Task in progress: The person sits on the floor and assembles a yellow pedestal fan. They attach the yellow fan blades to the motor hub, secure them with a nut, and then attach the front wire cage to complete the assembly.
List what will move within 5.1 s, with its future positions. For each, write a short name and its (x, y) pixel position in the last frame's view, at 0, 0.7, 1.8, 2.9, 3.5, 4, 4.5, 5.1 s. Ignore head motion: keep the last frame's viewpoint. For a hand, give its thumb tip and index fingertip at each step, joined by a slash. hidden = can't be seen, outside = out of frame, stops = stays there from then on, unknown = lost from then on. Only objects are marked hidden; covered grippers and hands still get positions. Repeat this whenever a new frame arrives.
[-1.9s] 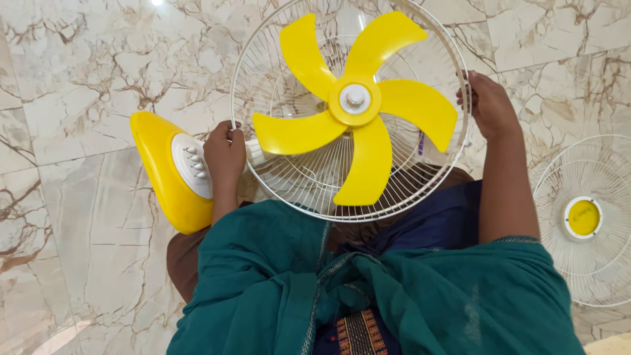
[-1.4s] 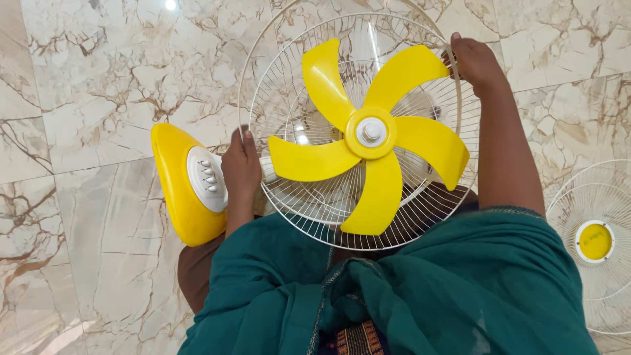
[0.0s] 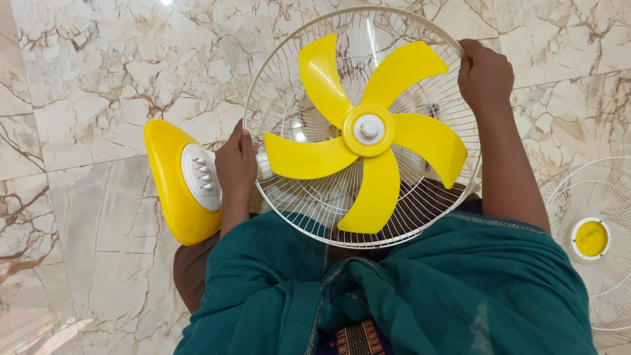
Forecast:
right hand: (467, 54)/(462, 45) (467, 50)/(464, 48) (466, 56)/(459, 55) (465, 56)/(458, 58) (465, 56)/(457, 59) (465, 61)/(461, 60) (464, 66)/(470, 67) (463, 65)/(462, 65)

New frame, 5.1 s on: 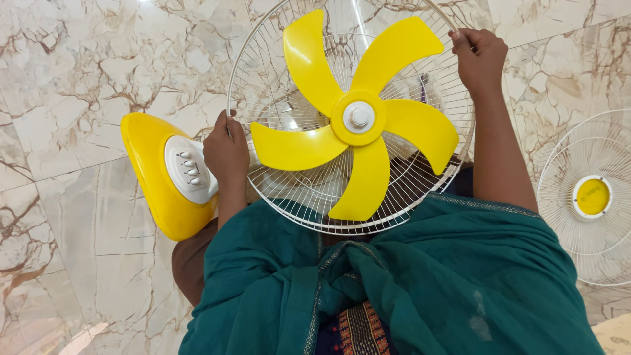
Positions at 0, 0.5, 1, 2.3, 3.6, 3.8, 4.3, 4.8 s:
white plastic fan rim ring: (351, 108) (354, 108) (353, 111) (357, 110) (359, 113) (358, 113) (356, 106) (372, 159)
left hand: (232, 119)/(234, 112) (234, 120)/(233, 111) (233, 124)/(234, 118) (232, 122)/(238, 117) (240, 123)/(240, 122) (241, 125)/(241, 125) (254, 159)/(239, 147) (219, 254)/(204, 244)
right hand: (456, 34)/(454, 34) (456, 30)/(457, 34) outside outside/(310, 2) (327, 3)/outside (341, 8)/outside (477, 70)/(479, 60) (561, 171)/(557, 157)

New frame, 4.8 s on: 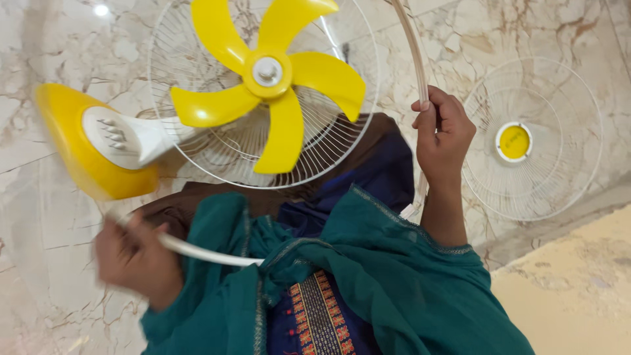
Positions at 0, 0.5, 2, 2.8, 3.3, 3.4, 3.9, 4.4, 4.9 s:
white plastic fan rim ring: (261, 108) (230, 153) (277, 45) (275, 85) (275, 83) (276, 85) (267, 91) (266, 96) (271, 93)
left hand: (136, 217)/(119, 210) (83, 300)/(60, 294) (223, 166)/(230, 147) (235, 180)/(213, 167) (235, 183)/(215, 170) stops
right hand: (426, 102)/(422, 91) (452, 113)/(446, 101) (340, 156)/(323, 156) (304, 196)/(290, 194) (308, 193)/(294, 193) (308, 193)/(294, 193) (308, 189)/(297, 191) (308, 189)/(298, 191) (311, 193)/(299, 192)

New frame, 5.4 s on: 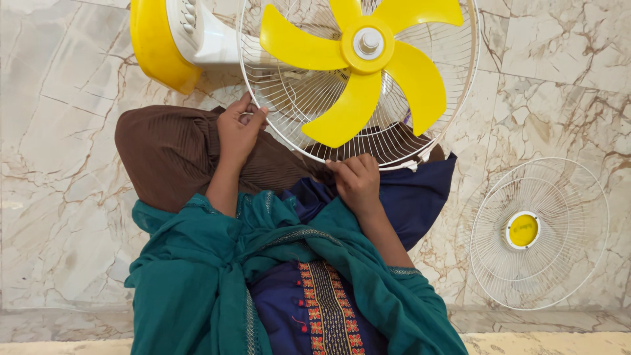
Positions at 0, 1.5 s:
left hand: (265, 109)/(257, 89) (250, 18)/outside
right hand: (334, 167)/(329, 163) (328, 181)/(324, 174)

